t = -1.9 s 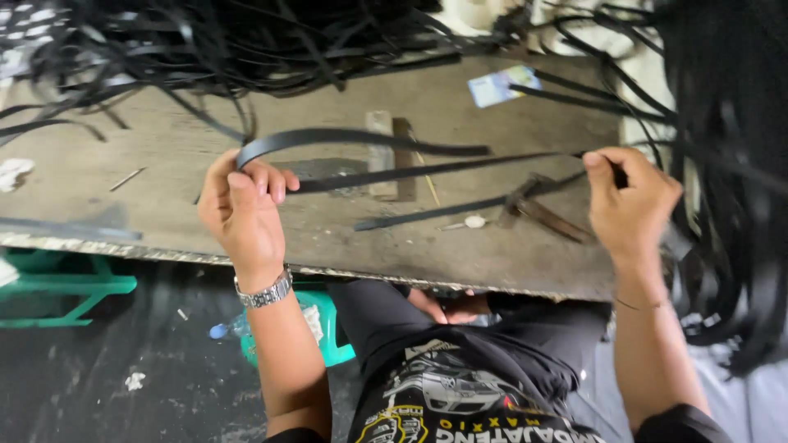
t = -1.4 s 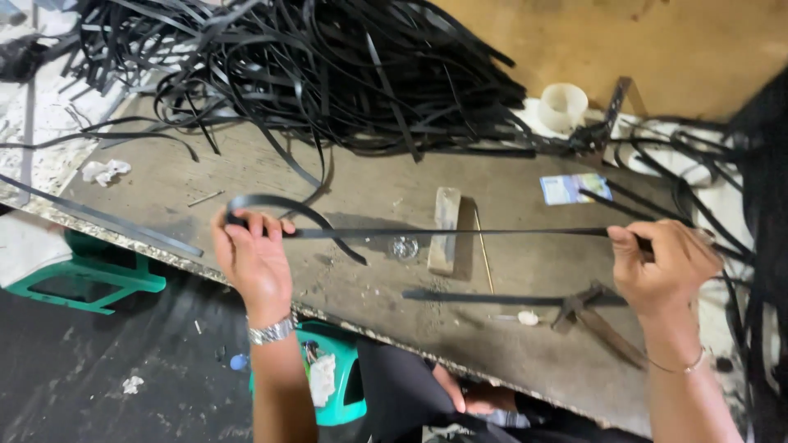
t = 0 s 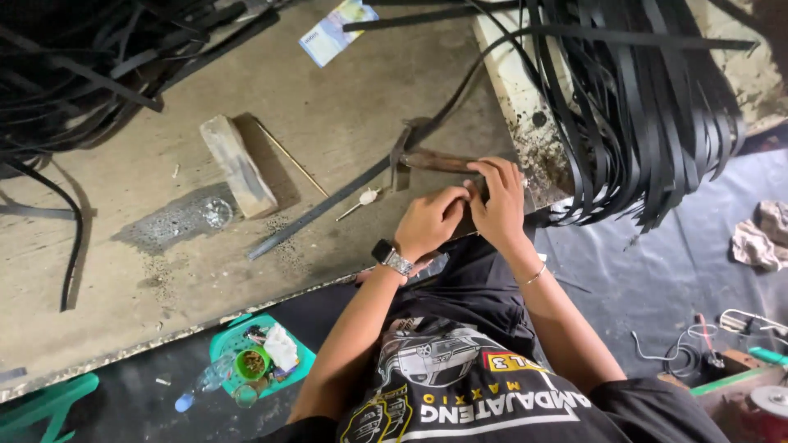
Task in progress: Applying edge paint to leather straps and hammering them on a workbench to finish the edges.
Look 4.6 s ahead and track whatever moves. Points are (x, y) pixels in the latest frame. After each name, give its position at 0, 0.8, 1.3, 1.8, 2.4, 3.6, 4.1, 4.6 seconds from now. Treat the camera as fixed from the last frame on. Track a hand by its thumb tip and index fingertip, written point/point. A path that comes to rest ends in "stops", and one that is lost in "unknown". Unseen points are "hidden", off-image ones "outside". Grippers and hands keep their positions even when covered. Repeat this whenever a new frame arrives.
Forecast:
hammer with wooden handle: (433, 161) (420, 137) (417, 148) (426, 129) (428, 131) (430, 138) stops
metal awl with white wrapped handle: (364, 199) (364, 199) (364, 199) (364, 199) (364, 199) (364, 199) (364, 199) (278, 196)
left hand: (458, 202)/(468, 194) (444, 186)/(451, 169) (447, 189)/(453, 177) (446, 185)/(454, 171) (444, 186)/(450, 171) (442, 184)/(451, 172) (401, 188)/(410, 179) (273, 208)/(286, 197)
right hand: (470, 181)/(471, 165) (432, 155)/(451, 141) (447, 182)/(449, 158) (433, 147)/(447, 122) (434, 146)/(447, 131) (447, 166)/(457, 143) (458, 171)/(468, 139) (377, 218)/(380, 175)

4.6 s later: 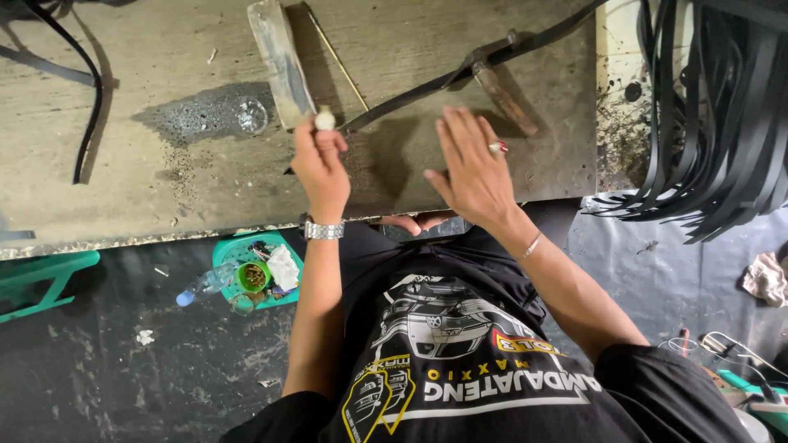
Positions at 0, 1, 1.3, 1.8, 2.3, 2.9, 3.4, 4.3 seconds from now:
metal awl with white wrapped handle: (325, 122) (234, 145) (239, 147) (251, 151) (252, 147) (245, 148) (240, 149) (249, 144)
left hand: (321, 134)/(333, 125) (269, 153)/(287, 136) (270, 151)/(290, 138) (271, 153)/(291, 139) (270, 152)/(290, 138) (260, 153)/(279, 137) (251, 154)/(267, 137) (251, 151)/(267, 136)
right hand: (424, 170)/(439, 123) (366, 197)/(364, 144) (353, 231)/(338, 198) (336, 200)/(339, 144) (338, 203)/(338, 161) (337, 237)/(324, 220) (346, 222)/(331, 201) (338, 199)/(339, 196)

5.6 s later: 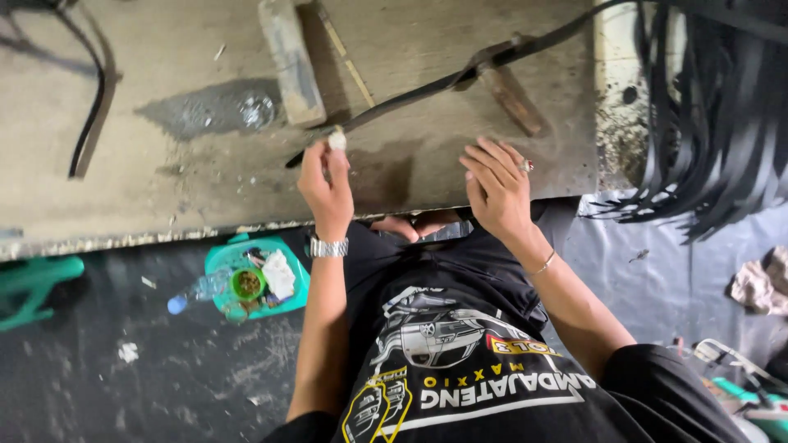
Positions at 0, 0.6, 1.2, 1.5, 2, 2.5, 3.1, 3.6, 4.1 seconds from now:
black leather strap: hidden hidden hidden hidden (683, 181) (676, 191) (689, 230) (618, 176) (644, 151)
metal awl with white wrapped handle: (337, 143) (384, 88) (386, 92) (380, 99) stops
left hand: (327, 150)/(336, 149) (398, 95)/(391, 87) (445, 110)/(447, 94) (593, 170)/(617, 165) (640, 173)/(647, 173) (640, 177)/(648, 180) (649, 209)/(647, 214) (603, 183)/(583, 177) (595, 170)/(624, 129)
right hand: (469, 170)/(460, 158) (517, 127)/(518, 108) (534, 132)/(534, 115) (620, 183)/(625, 172) (641, 248)/(638, 230) (623, 222)/(627, 219) (638, 228)/(626, 238) (597, 210)/(581, 204) (647, 157)/(629, 139)

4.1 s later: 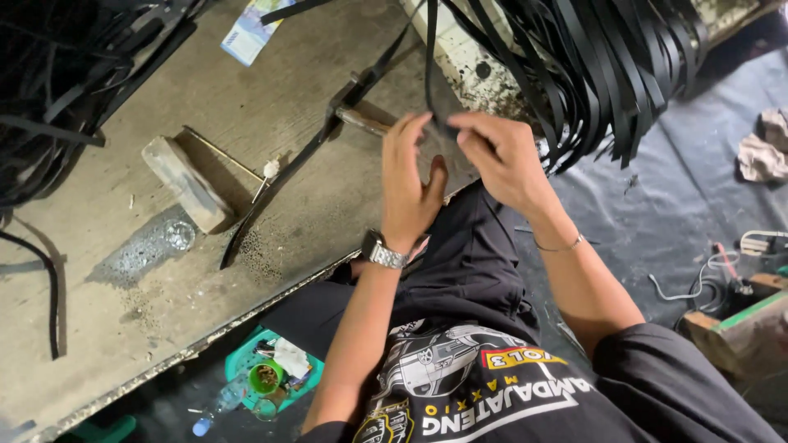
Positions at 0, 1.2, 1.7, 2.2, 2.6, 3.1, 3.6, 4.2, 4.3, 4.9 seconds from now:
black leather strap: (443, 128) (399, 149) (451, 100) (406, 150) (392, 144) (420, 120) (414, 157) (388, 150) (380, 154) (383, 155)
left hand: (438, 156)/(429, 114) (361, 184)/(358, 195) (369, 193)/(366, 206) (307, 217)/(299, 237) (229, 236)/(238, 268) (297, 219)/(289, 218) (305, 206)/(302, 208) (302, 209)/(300, 205) (285, 209)/(283, 202) (240, 212)/(239, 212)
right hand: (470, 125)/(447, 118) (422, 115)/(436, 118) (395, 166)/(418, 172) (461, 95)/(481, 113) (483, 78)/(490, 92) (521, 38)/(530, 46) (368, 169)/(371, 166) (334, 191)/(330, 188) (325, 195)/(320, 191) (323, 196)/(316, 194)

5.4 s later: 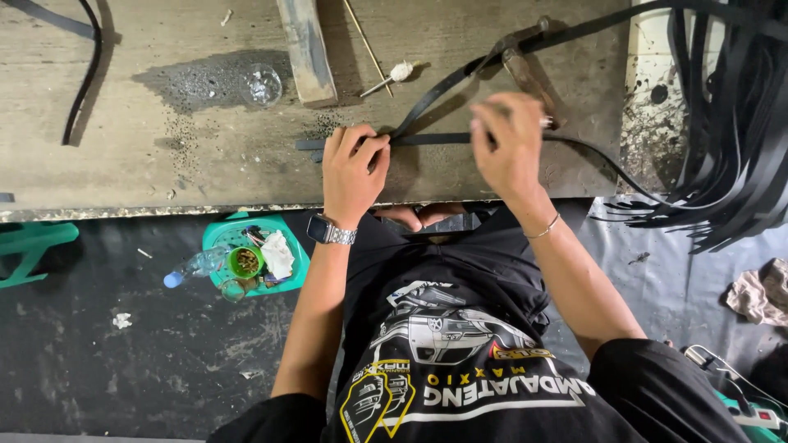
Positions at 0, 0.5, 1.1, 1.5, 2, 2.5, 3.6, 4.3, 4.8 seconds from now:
black leather strap: (554, 39) (556, 38) (550, 40) (568, 111) (561, 118) (559, 122) (572, 133) stops
black leather strap: (576, 143) (583, 145) (577, 139) (579, 140) (566, 136) (552, 135) (565, 133) (569, 133) (572, 132)
hammer with wooden handle: (523, 78) (527, 56) (473, 40) stops
right hand: (476, 115)/(472, 106) (525, 60)/(537, 58) (441, 104)/(436, 93) (463, 124)/(469, 127) (454, 140)/(458, 134) (448, 140)/(449, 135) (457, 140)/(461, 132) stops

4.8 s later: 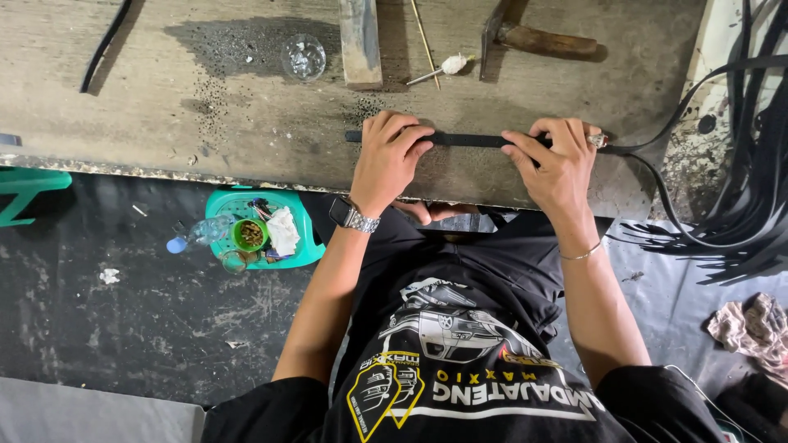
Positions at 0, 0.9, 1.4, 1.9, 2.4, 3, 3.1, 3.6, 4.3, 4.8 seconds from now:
black leather strap: (619, 149) (586, 148) (568, 148) (579, 150) (577, 148) (566, 149) (565, 153) (571, 149) stops
black leather strap: (628, 154) (616, 154) (603, 155) (609, 157) (615, 157) (605, 158) (603, 161) (611, 158) (608, 155) (604, 153)
thin wooden paintbrush: (426, 43) (426, 43) (415, 11) (409, 39) (400, 90) (400, 90) (400, 90) (404, 81) (416, 91) (501, 67)
left hand: (434, 141)/(431, 135) (423, 140)/(427, 133) (422, 139)/(424, 131) (422, 140)/(426, 133) (416, 151)/(417, 146) (421, 142)/(420, 136) (417, 138)/(420, 121) (422, 138)/(421, 131) (423, 138)/(418, 136) (409, 136)/(407, 135)
right hand: (505, 144)/(510, 137) (427, 44)/(441, 56) (431, 28)/(445, 46) outside/(463, 21) (366, 168)/(377, 155) (289, 288)/(307, 272) (359, 176)/(367, 159) (458, 97)/(458, 108) (478, 131)/(475, 131) (506, 125)/(500, 124)

